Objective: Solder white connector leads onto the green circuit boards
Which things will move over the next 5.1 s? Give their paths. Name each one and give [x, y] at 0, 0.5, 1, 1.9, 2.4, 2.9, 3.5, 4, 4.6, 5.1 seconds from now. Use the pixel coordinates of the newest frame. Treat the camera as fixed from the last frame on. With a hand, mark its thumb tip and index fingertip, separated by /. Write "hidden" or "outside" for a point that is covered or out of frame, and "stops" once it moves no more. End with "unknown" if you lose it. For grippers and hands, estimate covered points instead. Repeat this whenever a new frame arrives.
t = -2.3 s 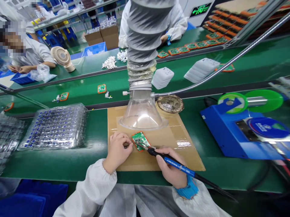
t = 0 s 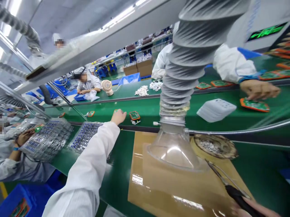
blue and black soldering iron: hidden hidden [248, 215] [182, 202] hidden hidden [183, 210] [185, 208] outside outside
green circuit board with orange frame: hidden [115, 111] [128, 126] [162, 179] hidden hidden [163, 181] [165, 180] [166, 178] [167, 178]
left hand: [125, 114]/[124, 116] [123, 112]/[121, 111] [124, 124]/[123, 126] [156, 174]/[154, 172] [91, 134]/[93, 134] [88, 128]/[90, 129] [166, 201]/[159, 198] [161, 189]/[159, 193] [155, 176]/[156, 181] [155, 175]/[156, 181]

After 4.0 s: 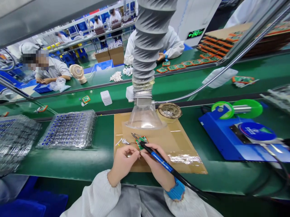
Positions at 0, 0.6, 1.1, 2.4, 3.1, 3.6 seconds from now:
blue and black soldering iron: [156, 157] [175, 157] [169, 159] [169, 163] [177, 159] [193, 138]
left hand: [140, 152]/[138, 155] [135, 146]/[136, 149] [135, 145]/[136, 149] [135, 146]/[135, 149] [134, 146]/[135, 149] [130, 149]/[132, 151]
right hand: [142, 151]/[145, 147] [164, 151]/[162, 150] [157, 154]/[157, 153] [157, 156]/[157, 155] [168, 155]/[166, 154] [186, 133]/[187, 128]

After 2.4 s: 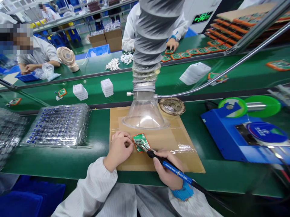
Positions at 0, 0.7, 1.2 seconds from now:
blue and black soldering iron: [169, 166] [178, 161] [196, 138]
left hand: [131, 143]/[132, 147] [131, 144]/[132, 147] [127, 147]/[128, 150]
right hand: [155, 157]/[155, 157] [167, 155]/[166, 155] [189, 132]/[190, 126]

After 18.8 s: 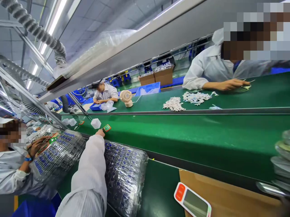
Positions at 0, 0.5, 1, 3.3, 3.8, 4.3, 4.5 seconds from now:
green circuit board with orange frame: hidden [114, 141] hidden hidden outside hidden hidden

